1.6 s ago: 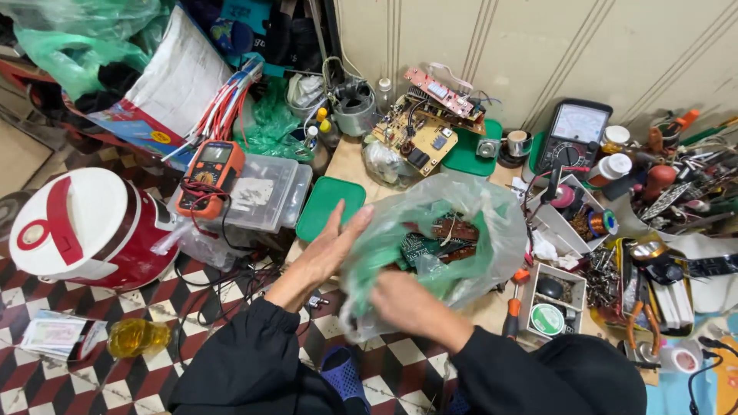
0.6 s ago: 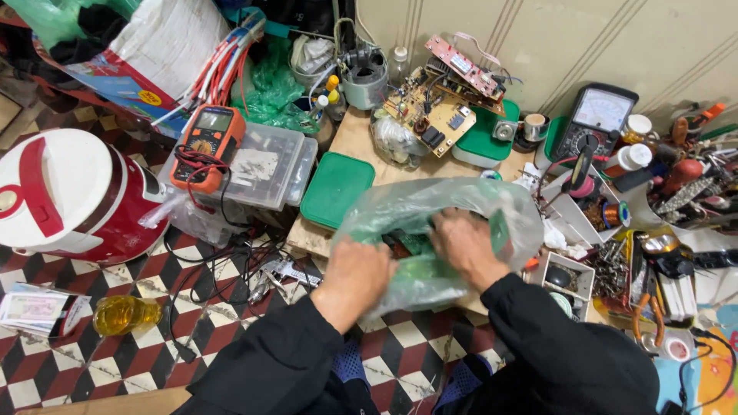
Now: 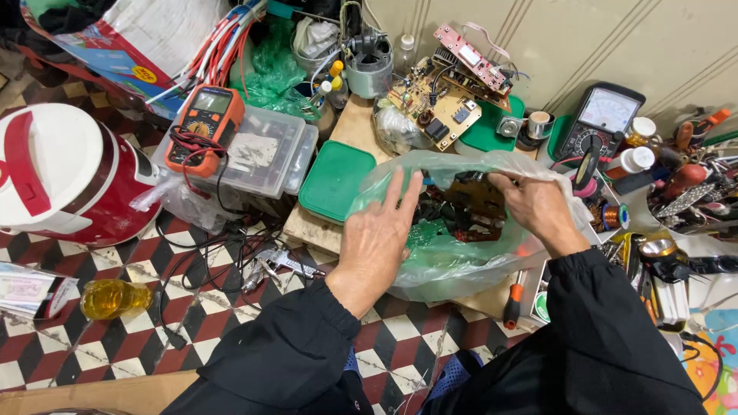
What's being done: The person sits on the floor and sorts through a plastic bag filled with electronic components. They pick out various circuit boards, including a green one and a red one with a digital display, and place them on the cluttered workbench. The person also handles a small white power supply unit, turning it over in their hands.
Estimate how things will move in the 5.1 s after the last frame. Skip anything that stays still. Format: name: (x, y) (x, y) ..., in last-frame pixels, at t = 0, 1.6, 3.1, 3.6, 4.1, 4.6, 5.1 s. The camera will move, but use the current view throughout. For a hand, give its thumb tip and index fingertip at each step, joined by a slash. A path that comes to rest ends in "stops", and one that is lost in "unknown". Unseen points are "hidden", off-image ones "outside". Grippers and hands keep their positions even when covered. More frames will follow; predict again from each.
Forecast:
translucent green-lined plastic bag: (461, 225) (459, 219) (451, 243) (456, 237) (454, 234) (453, 231) (461, 229)
dark green circuit board: hidden (448, 189) (454, 219) (459, 198) (451, 198) (447, 197) (456, 199)
left hand: (399, 255)/(414, 174) (458, 249)/(478, 227) (434, 283)/(408, 242) (447, 224)/(423, 196) (445, 217)/(424, 197) (419, 210)/(417, 197) (430, 220)/(435, 211)
right hand: (490, 177)/(491, 176) (454, 196)/(463, 210) (459, 210)/(468, 211) (466, 222)/(459, 213) (460, 225)/(457, 209) (465, 210)/(463, 200) (482, 213)/(474, 202)

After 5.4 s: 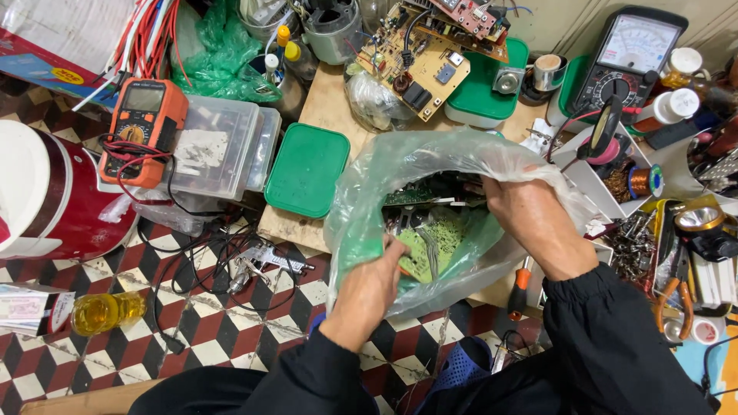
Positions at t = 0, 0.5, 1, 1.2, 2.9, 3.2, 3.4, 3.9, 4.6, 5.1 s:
light green circuit board with ribbon cable: (429, 244) (431, 244) (444, 236) stops
dark green circuit board: (424, 191) (421, 196) (442, 188) (440, 188) (443, 186) hidden hidden hidden hidden hidden
reddish-brown circuit board: hidden hidden hidden hidden hidden (420, 209) (424, 198) (450, 223) (412, 207) (408, 215)
left hand: (395, 267)/(408, 252) (384, 290)/(395, 259) (401, 195)/(397, 184) (400, 186)/(393, 179) (391, 203)/(382, 188) (330, 210)/(355, 185) (353, 217)/(362, 199) (426, 223)/(425, 208) (460, 230)/(450, 209) (465, 203)/(460, 193)
right hand: (497, 177)/(485, 166) (519, 178)/(495, 157) (518, 188)/(507, 178) (519, 190)/(508, 182) (534, 169)/(523, 175) (540, 169)/(534, 177) (538, 178)/(551, 189) (524, 181)/(530, 173) (504, 201)/(502, 180) (486, 191)/(510, 176)

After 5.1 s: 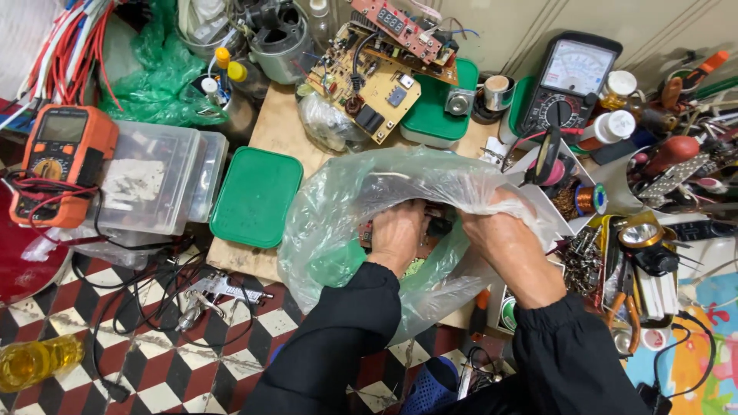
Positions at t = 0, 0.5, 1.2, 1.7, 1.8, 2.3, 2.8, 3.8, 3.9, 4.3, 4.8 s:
translucent green-lined plastic bag: (413, 236) (420, 258) (407, 256) (390, 265) (391, 264) (391, 264) (402, 269) (384, 317) stops
white power supply board with heatsink: hidden hidden hidden hidden hidden hidden hidden (445, 262) (436, 241) (406, 208) (269, 190)
light green circuit board with ribbon cable: (387, 280) (387, 280) (387, 280) (395, 354) (392, 351) (367, 363) hidden hidden hidden hidden hidden
dark green circuit board: hidden (397, 252) (394, 237) (366, 250) (366, 251) (351, 268) (367, 290) stops
left hand: (425, 220)/(421, 210) (414, 297)/(382, 271) (384, 304)/(397, 285) (373, 259)/(373, 248) (371, 258)/(365, 242) (368, 269)/(371, 256) (386, 330)/(389, 306) (288, 289)/(316, 249) (257, 302)/(311, 240) (236, 216)/(278, 181) (151, 185)/(199, 157)
right hand: (439, 214)/(463, 197) (467, 264)/(480, 234) (455, 314)/(454, 316) (405, 314)/(399, 316) (413, 311)/(405, 309) (361, 318)/(394, 291) (439, 248)/(471, 254) (600, 214)/(579, 209) (592, 198)/(563, 186) (579, 183)/(548, 173) (399, 168)/(375, 151)

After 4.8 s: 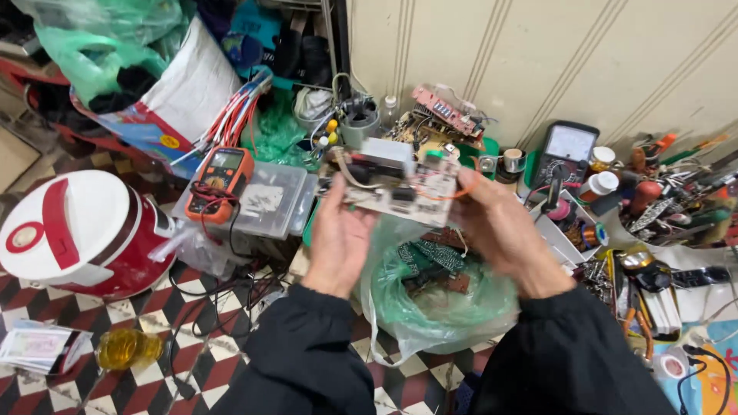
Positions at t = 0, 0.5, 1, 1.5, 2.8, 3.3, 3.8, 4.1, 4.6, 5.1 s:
translucent green-lined plastic bag: (438, 288) (434, 277) (446, 274) (451, 241) (272, 17) (275, 105) stops
white power supply board with heatsink: (392, 184) (249, 207) (274, 215) (267, 220) (216, 238) (223, 232) (240, 228) (270, 231) (417, 258) (430, 304)
plastic box with green lid: (310, 228) (310, 228) (310, 228) (310, 228) (310, 228) (310, 228) (337, 217) (362, 246) (416, 257) (416, 257)
left hand: (337, 174)/(351, 168) (192, 217)/(209, 210) (225, 219)/(238, 211) (218, 225)/(230, 217) (162, 255)/(180, 247) (173, 237)/(192, 235) (195, 232)/(202, 226) (228, 228)/(235, 222) (385, 256)/(386, 251) (391, 299)/(397, 290)
right hand: (469, 172)/(451, 168) (499, 240)/(505, 216) (425, 333)/(421, 306) (499, 242)/(513, 237) (281, 4)/outside (336, 153)/(330, 155) (351, 234)/(357, 243) (385, 256)/(390, 268) (500, 263)/(472, 269) (495, 292)/(474, 286)

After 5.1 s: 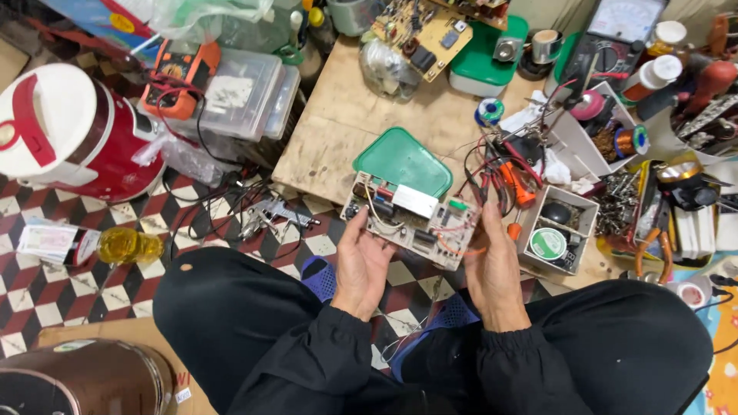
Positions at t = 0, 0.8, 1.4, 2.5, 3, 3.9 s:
white power supply board with heatsink: (409, 219) (391, 232) (394, 230) (395, 224) stops
left hand: (364, 213)/(374, 204) (350, 228)/(360, 224) (353, 226)/(359, 226) (357, 228)/(361, 222) (401, 222)/(377, 210) (400, 224)/(374, 212)
right hand: (486, 208)/(464, 201) (444, 219)/(441, 203) (467, 211)/(456, 202) (444, 220)/(447, 200) (435, 225)/(450, 200) (441, 228)/(454, 203)

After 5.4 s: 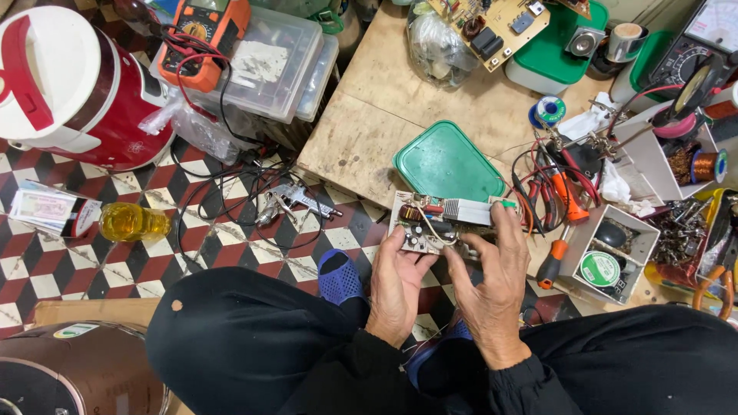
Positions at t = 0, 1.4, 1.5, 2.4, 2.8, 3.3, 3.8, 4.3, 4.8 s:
white power supply board with heatsink: (450, 226) (441, 237) (443, 238) (453, 242) (467, 242) (474, 245) stops
left hand: (399, 232)/(411, 211) (399, 230)/(408, 227) (400, 231)/(408, 229) (396, 243)/(401, 234) (412, 245)/(416, 220) (419, 234)/(436, 227) (412, 232)/(420, 221) (407, 232)/(415, 229) (406, 232)/(418, 233)
right hand: (449, 250)/(464, 236) (454, 246)/(456, 244) (457, 246)/(459, 243) (550, 238)/(533, 240) (535, 233)/(525, 227) (525, 242)/(521, 240) (529, 234)/(520, 227) (543, 237)/(530, 234) (544, 240)/(530, 231)

